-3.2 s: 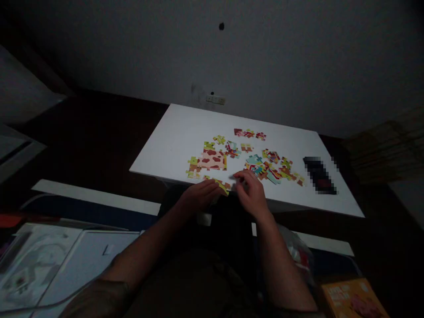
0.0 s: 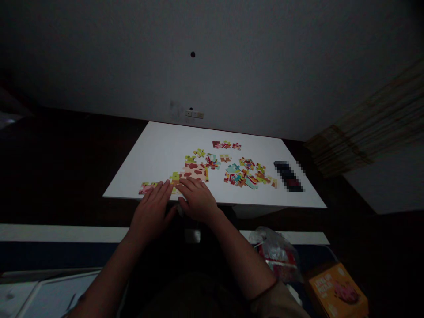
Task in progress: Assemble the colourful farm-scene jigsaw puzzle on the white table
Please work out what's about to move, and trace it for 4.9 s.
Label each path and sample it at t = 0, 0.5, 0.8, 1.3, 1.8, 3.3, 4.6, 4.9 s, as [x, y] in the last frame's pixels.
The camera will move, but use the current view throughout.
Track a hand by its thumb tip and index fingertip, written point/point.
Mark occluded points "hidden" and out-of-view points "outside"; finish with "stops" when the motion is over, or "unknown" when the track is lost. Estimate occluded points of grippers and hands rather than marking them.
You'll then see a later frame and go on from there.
teal and lime green puzzle piece: hidden hidden hidden hidden hidden [241, 180] [238, 172] [205, 169]
left hand: [174, 206]/[175, 185] [160, 201]/[156, 182] [170, 202]/[163, 182] [178, 203]/[178, 183] [178, 203]/[178, 183] [183, 208]/[184, 194] [181, 212]/[186, 197] [181, 212]/[186, 197]
right hand: [180, 198]/[175, 185] [180, 198]/[175, 186] [180, 197]/[176, 185] [182, 197]/[178, 183] [182, 199]/[178, 184] [239, 185]/[242, 175] [237, 167]/[241, 164] [208, 162]/[213, 158]

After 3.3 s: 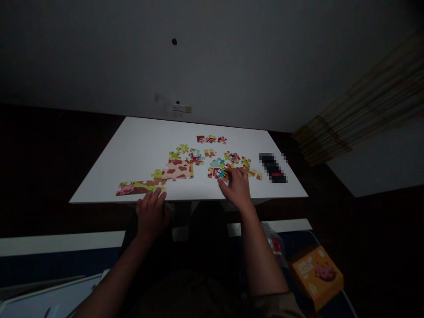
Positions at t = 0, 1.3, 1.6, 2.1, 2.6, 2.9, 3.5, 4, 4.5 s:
teal and lime green puzzle piece: [224, 175] [221, 167] [185, 167] [158, 166] [156, 166] [156, 165] [141, 173] [143, 175] [145, 176]
right hand: [222, 180]/[225, 170] [219, 162]/[224, 159] [187, 158]/[193, 154] [157, 158]/[163, 156] [157, 159]/[161, 158] [158, 161]/[162, 157] [143, 172]/[143, 170] [147, 174]/[146, 173] [148, 176]/[146, 173]

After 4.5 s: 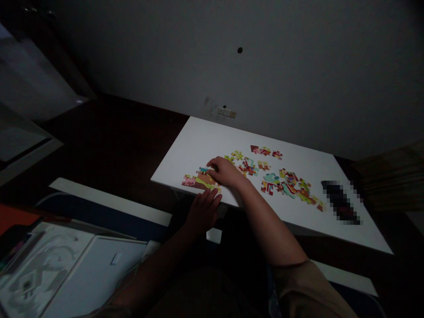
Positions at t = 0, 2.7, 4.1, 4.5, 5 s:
left hand: [212, 211]/[221, 197] [227, 187]/[223, 170] [226, 189]/[225, 174] stops

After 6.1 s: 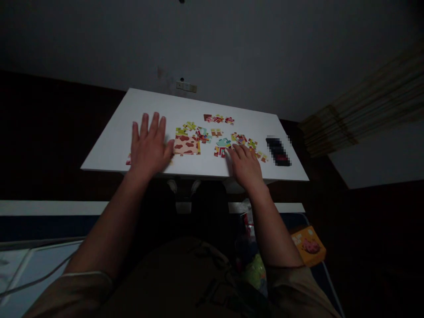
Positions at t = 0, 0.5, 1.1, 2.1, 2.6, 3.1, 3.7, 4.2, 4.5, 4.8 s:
left hand: [177, 144]/[169, 118] [150, 144]/[153, 137] [156, 147]/[160, 147] [179, 208]/[184, 203] [183, 186]/[183, 175] [182, 199]/[188, 192] [178, 199]/[187, 193] [178, 203]/[192, 193] unknown
right hand: [234, 161]/[224, 150] [239, 156]/[235, 148] [239, 156]/[237, 148] stops

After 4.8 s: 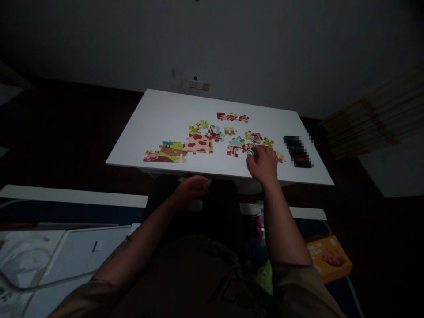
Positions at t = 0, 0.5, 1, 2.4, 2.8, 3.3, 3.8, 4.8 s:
red, white and teal puzzle piece: [250, 151] [250, 151] [250, 151] hidden [167, 135] [164, 139] [165, 138] [170, 136]
left hand: [205, 195]/[207, 184] [204, 187]/[201, 175] [183, 165]/[185, 170] [173, 167]/[177, 157] [174, 169]/[178, 157] [173, 170]/[177, 158] [173, 169]/[178, 157] [169, 149]/[169, 136]

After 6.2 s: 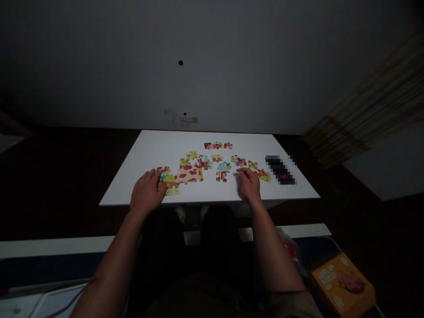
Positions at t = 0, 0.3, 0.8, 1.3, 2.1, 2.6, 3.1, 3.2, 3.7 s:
pink, maroon and yellow puzzle piece: [240, 162] [240, 162] [240, 162] [240, 162] [240, 161] [224, 168] [216, 173] stops
right hand: [242, 172]/[237, 171] [226, 178]/[227, 174] [222, 181]/[225, 175] [227, 177]/[226, 174] [239, 162]/[238, 159] [229, 168]/[223, 165] [218, 175]/[217, 178] stops

